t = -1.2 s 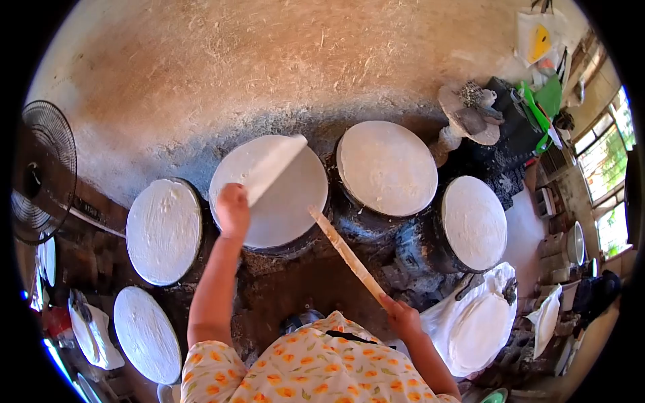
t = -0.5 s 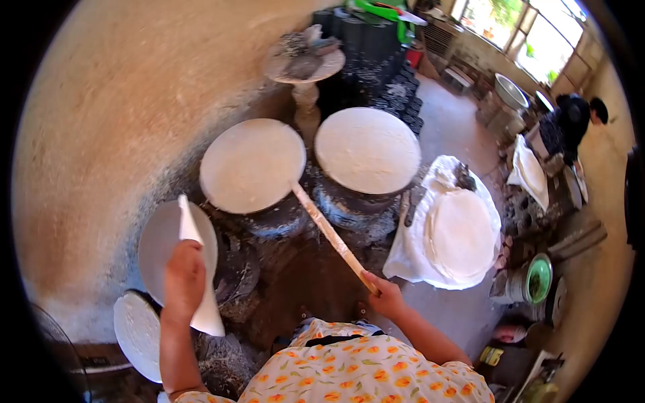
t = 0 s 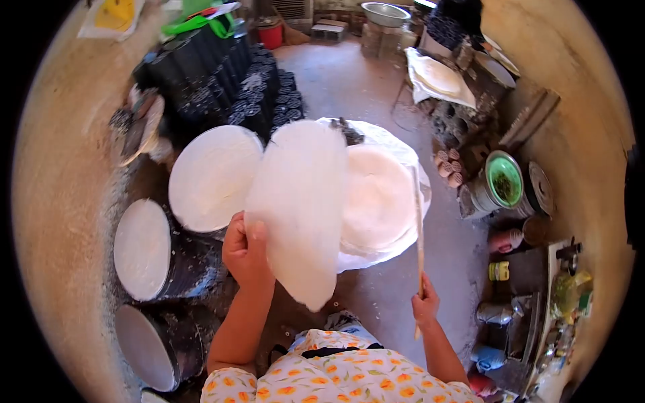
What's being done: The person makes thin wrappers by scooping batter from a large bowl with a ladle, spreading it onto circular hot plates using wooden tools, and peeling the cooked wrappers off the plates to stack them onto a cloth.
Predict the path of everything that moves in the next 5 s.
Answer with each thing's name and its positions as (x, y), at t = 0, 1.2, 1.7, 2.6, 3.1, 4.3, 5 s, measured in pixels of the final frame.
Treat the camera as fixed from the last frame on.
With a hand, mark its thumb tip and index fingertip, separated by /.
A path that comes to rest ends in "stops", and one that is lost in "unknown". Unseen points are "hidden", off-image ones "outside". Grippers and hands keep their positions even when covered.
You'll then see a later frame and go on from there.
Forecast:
long wooden spatula: (419, 247) (249, 183) (227, 162) (180, 354) outside outside (140, 256)
thin round cooked wrapper: (297, 212) (358, 190) stops
left hand: (259, 225)/(262, 230) (271, 352)/(270, 351) (244, 343)/(244, 341) (339, 402)/(338, 402) outside outside outside
right hand: (413, 297)/(419, 275) (303, 215)/(283, 200) (260, 186)/(252, 174) (219, 333)/(203, 340) outside outside (165, 263)/(153, 256)

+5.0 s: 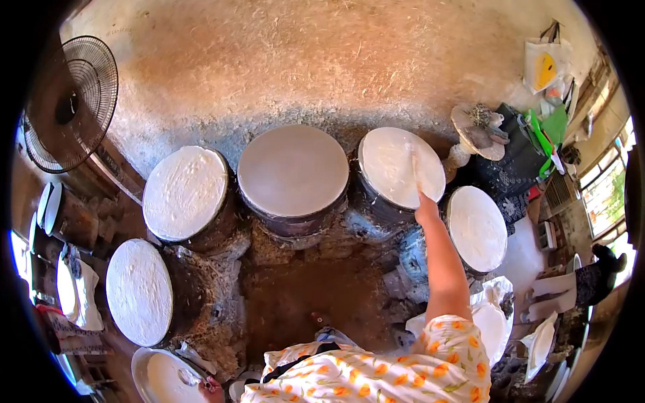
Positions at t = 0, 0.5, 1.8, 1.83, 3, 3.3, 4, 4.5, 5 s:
long wooden spatula: (416, 176) (377, 188) (212, 280) (211, 280) (155, 280) (153, 288) (146, 269) (218, 199) (344, 172)
metal ladle with wooden handle: (199, 382) (195, 385) outside outside outside outside (127, 394) (162, 225) (301, 152)
left hand: (198, 378)/(203, 376) (196, 387)/(201, 386) outside outside outside outside outside (179, 253)/(182, 256) (296, 177)/(299, 177)
right hand: (421, 207)/(419, 191) (394, 235)/(388, 213) (275, 312)/(254, 300) (273, 310)/(251, 300) (211, 292)/(187, 287) (191, 292)/(176, 289) (186, 282)/(172, 274) (292, 238)/(268, 224) (371, 230)/(366, 204)

